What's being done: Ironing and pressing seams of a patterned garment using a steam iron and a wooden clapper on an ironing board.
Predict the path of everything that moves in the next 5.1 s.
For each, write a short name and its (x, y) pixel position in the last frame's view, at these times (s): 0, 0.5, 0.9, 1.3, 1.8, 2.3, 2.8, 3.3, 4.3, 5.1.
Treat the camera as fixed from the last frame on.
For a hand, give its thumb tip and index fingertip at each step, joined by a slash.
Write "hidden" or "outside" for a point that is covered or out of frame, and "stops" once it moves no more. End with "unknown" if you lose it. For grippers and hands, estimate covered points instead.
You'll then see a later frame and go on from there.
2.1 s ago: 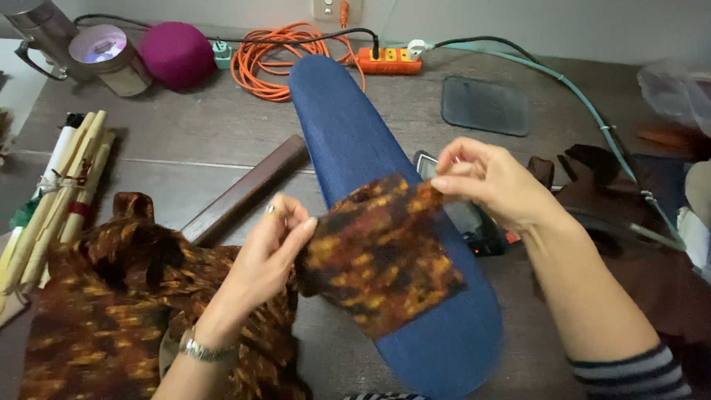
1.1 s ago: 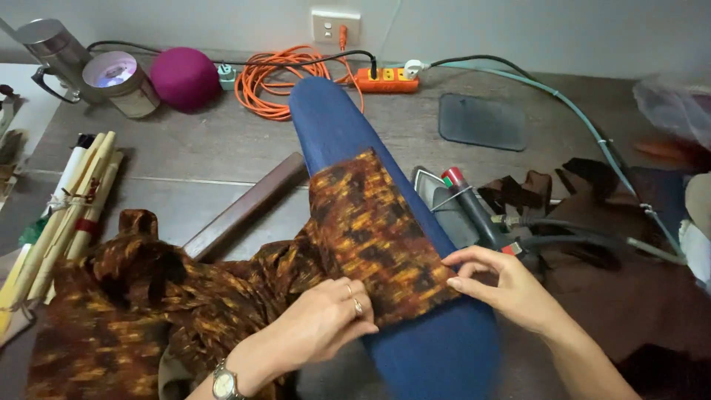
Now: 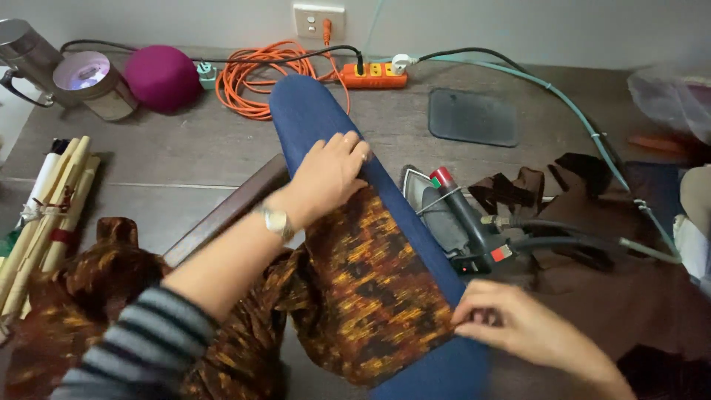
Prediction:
brown and orange patterned garment: (294, 287) (294, 288) (280, 284) (280, 284) (280, 284) (291, 285) (289, 288) (246, 216) (295, 286) (290, 276)
steam iron with red knob: (458, 222) (456, 220) (471, 198) (410, 257) (382, 192) (459, 273) (482, 238) (467, 248) (492, 229) (421, 210)
left hand: (368, 189)/(363, 161) (363, 215)/(354, 174) (262, 212)/(258, 188) (272, 197)/(275, 188) (259, 207)/(263, 197) (308, 195)/(297, 185) (335, 210)/(323, 207) outside/(231, 1) (337, 265)/(325, 262) (301, 199)/(298, 196)
right hand: (457, 321)/(456, 323) (440, 200)/(445, 210) (458, 166)/(484, 199) (409, 276)/(426, 269) (351, 173)/(407, 172) (459, 272)/(493, 286) (468, 212)/(481, 231) (443, 228)/(462, 245) (482, 202)/(505, 229) (402, 190)/(450, 208)

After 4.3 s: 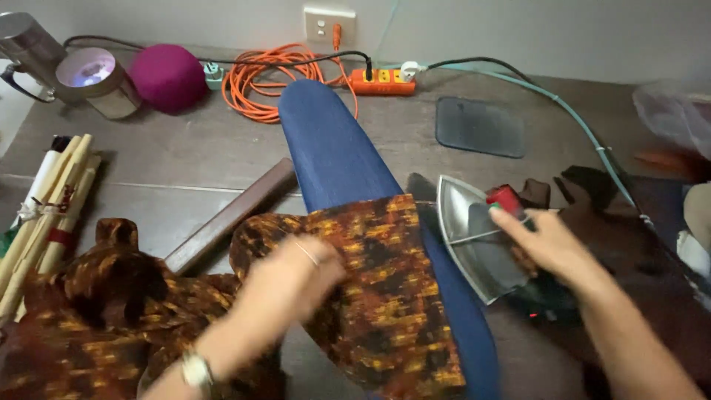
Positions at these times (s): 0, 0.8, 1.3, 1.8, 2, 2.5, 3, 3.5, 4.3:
brown and orange patterned garment: (300, 294) (294, 284) (286, 290) (283, 303) (263, 309) (177, 318) (164, 353) (195, 330) (118, 360)
steam iron with red knob: (502, 244) (435, 226) (480, 341) (518, 267) (487, 246) (467, 236) (472, 236) (466, 222) (460, 239)
left hand: (344, 275)/(332, 272) (309, 206)/(305, 203) (335, 205)/(326, 204) (352, 223)/(333, 208) (352, 232)/(336, 218) (191, 74)/(183, 94) (155, 167)/(143, 177) (151, 281)/(133, 248) (6, 106)/(69, 88)
right hand: (490, 216)/(512, 244) (414, 202)/(462, 222) (481, 377)/(521, 358) (518, 250)/(550, 277) (485, 228)/(504, 253) (460, 221)/(474, 236) (463, 211)/(478, 231) (461, 204)/(470, 216) (442, 211)/(458, 232)

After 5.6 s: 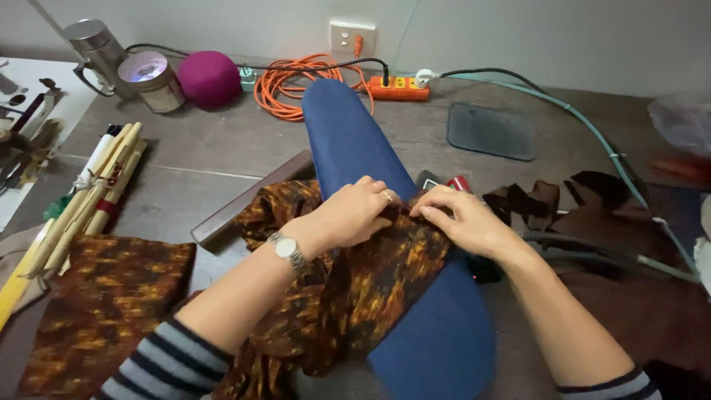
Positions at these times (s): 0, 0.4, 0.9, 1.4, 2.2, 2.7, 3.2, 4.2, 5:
brown and orange patterned garment: (328, 283) (332, 277) (321, 285) (286, 277) (340, 271) (344, 261) (330, 257) (327, 267) (327, 267)
steam iron with red knob: (461, 217) (461, 217) (461, 217) (461, 217) (461, 217) (472, 226) (495, 206) (416, 192) (436, 212)
left hand: (385, 224)/(387, 205) (410, 223)/(407, 217) (302, 216)/(287, 225) (223, 170)/(253, 133) (374, 175)/(373, 164) (393, 193)/(376, 163) (363, 161)/(360, 153) (329, 126)/(345, 140) (329, 126)/(340, 129)
right hand: (421, 213)/(413, 215) (430, 258)/(425, 245) (485, 303)/(487, 299) (497, 374)/(491, 381) (439, 298)/(432, 253) (464, 205)/(470, 210) (479, 177)/(493, 206) (384, 173)/(438, 176) (414, 204)/(450, 215)

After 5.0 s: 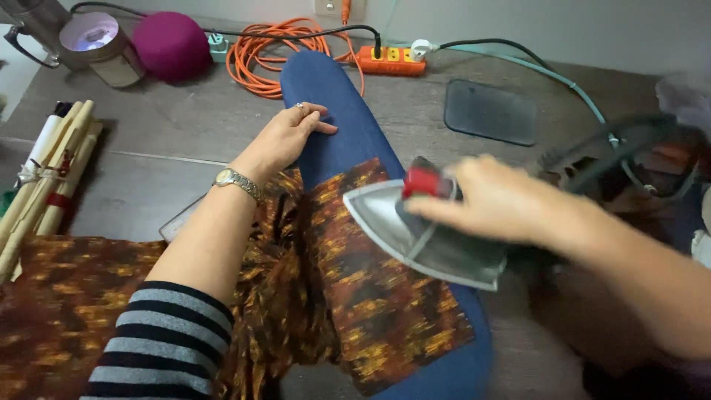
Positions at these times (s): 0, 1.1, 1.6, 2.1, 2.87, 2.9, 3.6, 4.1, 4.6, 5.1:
brown and orange patterned garment: (311, 283) (275, 253) (302, 265) (323, 315) (305, 300) stops
steam iron with red knob: (439, 228) (551, 297) (578, 292) (552, 274) (433, 306) (426, 302) (439, 299) (437, 240) (468, 315) (577, 309)
left hand: (313, 110)/(326, 112) outside/(284, 5) (438, 334)/(441, 330) (380, 239)/(360, 222) (324, 165)/(316, 178) (322, 162)/(318, 179) (314, 146)/(319, 171) (313, 147)/(317, 173) (316, 150)/(313, 173) (359, 205)/(350, 198)
right hand: (412, 210)/(451, 221) (537, 248)/(576, 303) (575, 246)/(614, 303) (554, 235)/(603, 283) (407, 330)/(451, 304) (403, 312)/(444, 295) (422, 312)/(460, 311) (411, 216)/(451, 228) (461, 330)/(486, 327) (561, 276)/(610, 316)

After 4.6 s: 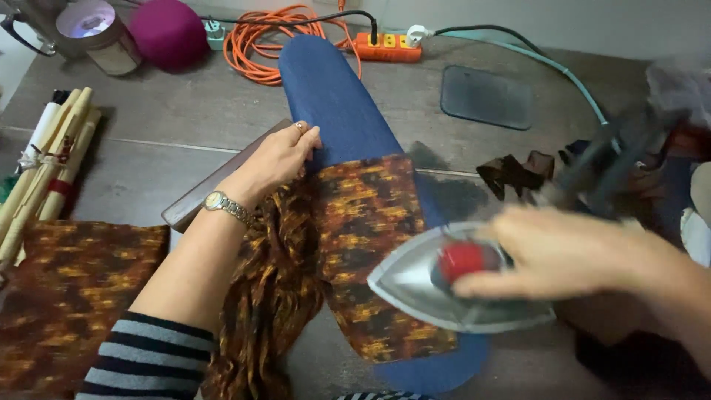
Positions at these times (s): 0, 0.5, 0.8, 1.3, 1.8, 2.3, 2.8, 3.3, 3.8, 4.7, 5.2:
brown and orange patterned garment: (311, 267) (313, 265) (312, 260) (311, 253) (317, 267) (314, 285) (309, 272) (331, 256) (336, 256) (327, 262) (322, 247)
steam iron with red knob: (467, 278) (570, 275) (517, 238) (498, 229) stops
left hand: (317, 129)/(314, 153) (360, 181)/(351, 175) (406, 235)/(401, 218) (418, 256)/(426, 230) (420, 254)/(427, 247) (360, 229)/(369, 221) (260, 224)/(235, 183) (353, 160)/(361, 130) (370, 140)/(381, 123) (375, 160)/(359, 137) (380, 158)/(361, 143)
right hand: (460, 293)/(484, 291) (555, 246)/(601, 281) (498, 214)/(523, 238) (482, 201)/(493, 213) (501, 207)/(496, 207) (447, 306)/(424, 264) (486, 321)/(493, 323) (465, 284)/(464, 275) (467, 293)/(464, 282) (486, 250)/(488, 209) (488, 200)/(493, 209)

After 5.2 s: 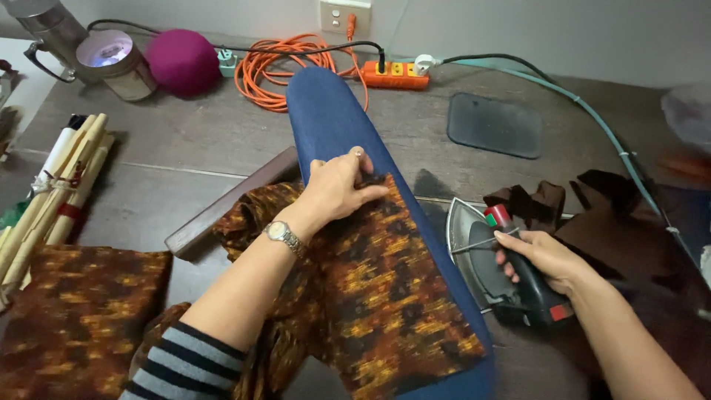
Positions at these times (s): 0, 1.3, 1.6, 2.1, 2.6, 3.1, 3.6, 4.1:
brown and orange patterned garment: (317, 289) (317, 294) (317, 294) (324, 289) (283, 228) (306, 272) (300, 295) (293, 296)
steam iron with red knob: (505, 264) (425, 208) (458, 279) (570, 312) (567, 311) (580, 320) (502, 289) (431, 231)
left hand: (382, 190)/(363, 175) (343, 137)/(343, 159) (345, 138)/(340, 161) (380, 196)/(362, 187) (340, 25)/(336, 29) (453, 348)/(443, 340) outside/(468, 392) outside
right hand: (493, 235)/(499, 244) (397, 191)/(460, 194) (456, 296)/(490, 286) (567, 278)/(612, 311) (562, 273)/(620, 327) (584, 286)/(630, 326) (506, 281)/(516, 276) (399, 207)/(460, 217)

